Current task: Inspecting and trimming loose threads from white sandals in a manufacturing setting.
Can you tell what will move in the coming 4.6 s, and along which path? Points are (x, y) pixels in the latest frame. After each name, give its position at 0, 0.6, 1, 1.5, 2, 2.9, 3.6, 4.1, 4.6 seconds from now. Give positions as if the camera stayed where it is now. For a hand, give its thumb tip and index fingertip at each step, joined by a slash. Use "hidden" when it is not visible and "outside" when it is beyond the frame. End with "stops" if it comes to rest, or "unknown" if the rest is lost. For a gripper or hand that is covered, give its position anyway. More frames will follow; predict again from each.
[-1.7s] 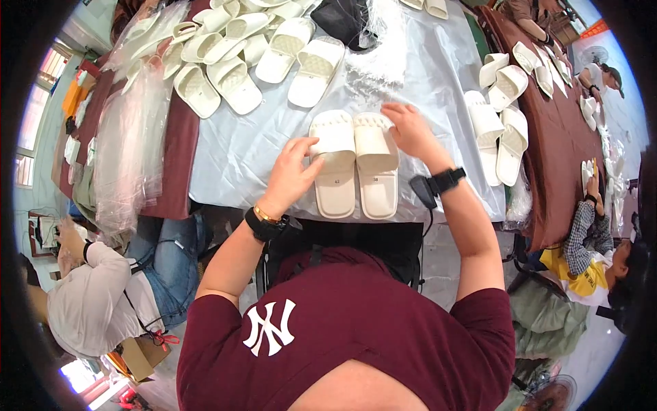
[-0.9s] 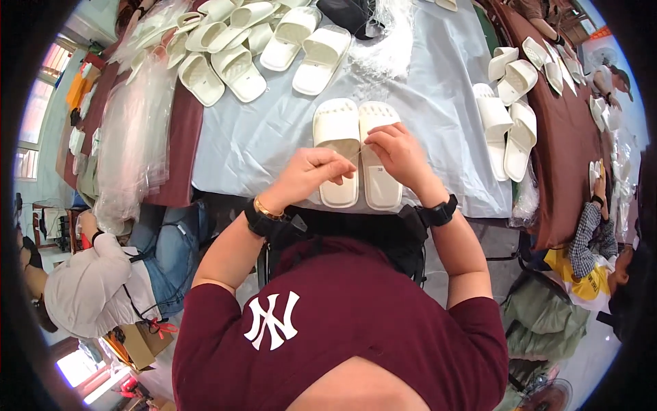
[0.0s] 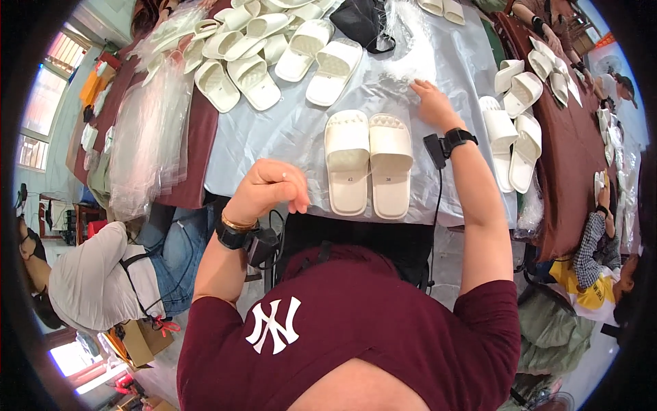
thin clear plastic tie: (413, 82) (372, 200) (357, 168) (347, 147) (350, 131) (387, 142) (398, 137) (385, 118) (385, 115)
left hand: (297, 187)/(303, 200) (331, 156)/(339, 156) (318, 128)/(319, 125) (337, 125)/(324, 123) (328, 96)/(325, 97) (387, 121)/(384, 118) (394, 124)/(393, 125) (382, 118)/(383, 118) (380, 113)/(380, 115)
right hand: (424, 102)/(412, 84) (380, 200)/(382, 206) (360, 171)/(365, 180) (351, 161)/(355, 170) (378, 175)/(381, 178) (389, 183)/(388, 176) (401, 160)/(400, 149) (388, 123)/(388, 117) (393, 121)/(391, 118)

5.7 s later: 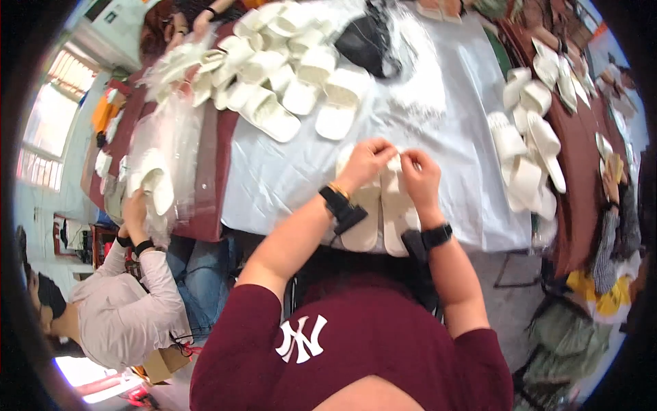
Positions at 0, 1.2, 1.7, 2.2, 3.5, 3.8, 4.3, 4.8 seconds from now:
white slide sandal (right foot): (399, 204) (399, 204) (399, 204) (401, 208) (225, 123) stops
left hand: (394, 152)/(394, 153) (396, 161)/(395, 158) (391, 161)/(389, 159) (381, 172)/(374, 171) (312, 178)/(314, 172) (331, 207)/(334, 202) (342, 213)/(345, 206) (341, 216)/(344, 210)
right hand: (406, 157)/(406, 155) (404, 160)/(405, 160) (399, 165)/(402, 162) (417, 168)/(421, 158) (536, 186)/(544, 173) (540, 174)/(543, 152) (548, 172)/(551, 157) (538, 159)/(540, 152)

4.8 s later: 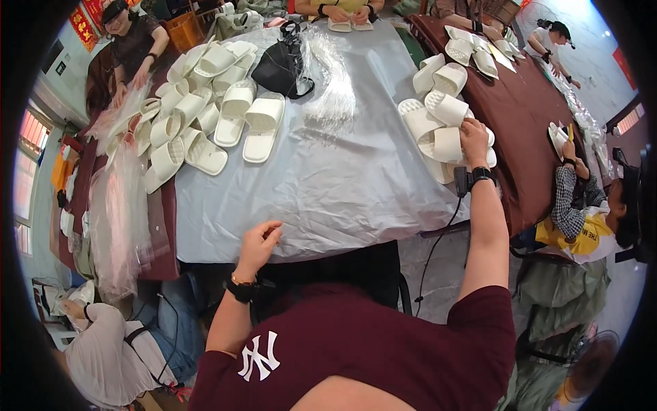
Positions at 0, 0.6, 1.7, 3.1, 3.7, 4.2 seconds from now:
white slide sandal (left foot): (452, 145) (449, 151) (292, 208) (287, 220) stops
white slide sandal (right foot): (455, 114) (480, 124) (332, 199) (312, 212) stops
thin clear plastic tie: hidden hidden hidden (326, 224) (319, 228) (296, 205)
left hand: (278, 231)/(280, 225) (297, 224)/(299, 218) (289, 204)/(274, 177) (319, 232)/(325, 231) (257, 195)/(259, 188) (279, 175)/(267, 180)
right hand: (460, 130)/(461, 123) (475, 144)/(480, 142) (355, 192)/(350, 177) (337, 225)/(327, 216) (323, 230)/(329, 234) (295, 209)/(304, 214)

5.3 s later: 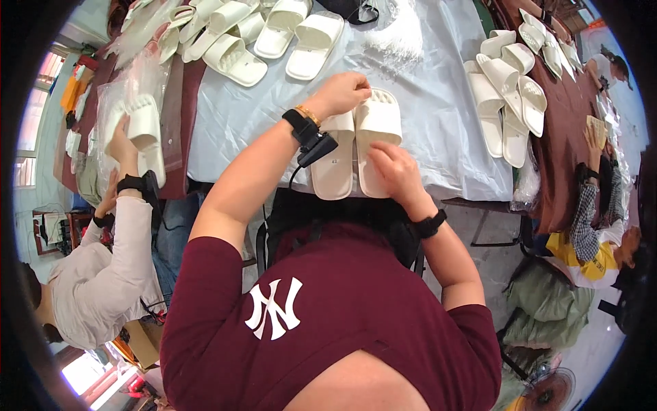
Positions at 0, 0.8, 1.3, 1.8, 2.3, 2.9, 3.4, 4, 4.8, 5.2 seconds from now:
thin clear plastic tie: (370, 118) (378, 118) (394, 90) (351, 97) (348, 93) (340, 92) (361, 98) (360, 107) (358, 103) (358, 101)
left hand: (369, 92)/(365, 91) (381, 102)/(380, 103) (382, 84)/(381, 83) (341, 103)/(349, 97) (338, 89)/(342, 85) (332, 85)/(335, 83) (356, 97)/(358, 97) (357, 109)/(357, 106) (356, 109)/(354, 103) (350, 109)/(352, 97)
right hand: (377, 162)/(374, 155) (370, 153)/(366, 144) (407, 111)/(406, 96) (346, 111)/(342, 96) (355, 99)/(356, 96) (349, 98)/(350, 95) (367, 101)/(366, 101) (365, 109)/(366, 107) (362, 111)/(364, 106) (362, 113)/(366, 111)

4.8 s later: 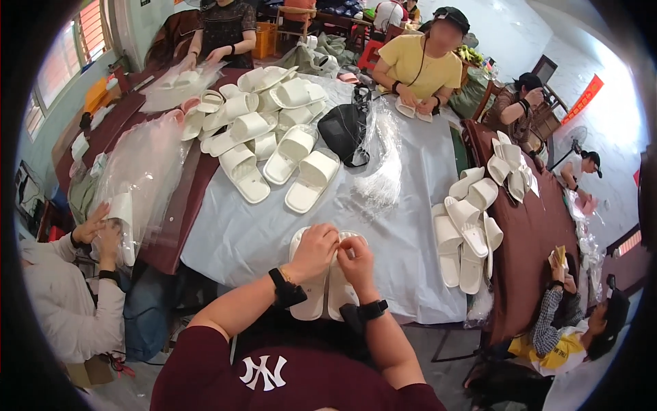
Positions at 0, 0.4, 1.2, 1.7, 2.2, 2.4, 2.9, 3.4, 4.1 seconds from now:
white slide sandal (left foot): (309, 277) (309, 277) (310, 256) (271, 208) (238, 160) stops
white slide sandal (right foot): (344, 283) (344, 283) (349, 273) (299, 228) (268, 153) (255, 166) stops
white slide sandal (left foot): (466, 225) (466, 225) (466, 225) (466, 225) (466, 225) (466, 225) (466, 225) (466, 225) (407, 239)
white slide sandal (right foot): (492, 238) (492, 238) (492, 238) (492, 238) (492, 238) (494, 236) (490, 233) (487, 228) (464, 219)
left hand: (337, 246)/(336, 241) (333, 246)/(336, 236) (338, 269)/(325, 266) (288, 214)/(281, 216) (265, 197)/(260, 177) (278, 243)/(276, 228) (290, 266)/(288, 255) (296, 267)/(296, 257) (342, 273)/(336, 242)

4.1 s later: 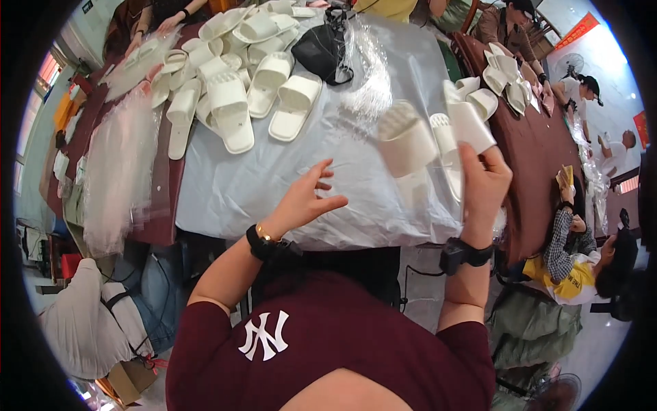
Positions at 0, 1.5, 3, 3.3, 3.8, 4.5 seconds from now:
white slide sandal (left foot): (409, 152) (310, 202) stops
white slide sandal (right foot): (469, 125) (356, 199) stops
thin clear plastic tie: hidden (372, 127) (350, 190) (356, 239) (324, 191) (323, 180)
left hand: (342, 200)/(330, 168) (337, 201)/(339, 164) (309, 163)/(314, 155) (275, 173)/(278, 165) (298, 154)/(290, 157) (296, 141)/(293, 144)
right hand: (465, 147)/(467, 143) (376, 140)/(373, 132) (363, 200)/(363, 196) (361, 244)/(364, 246) (326, 196)/(330, 201) (362, 216)/(364, 218)

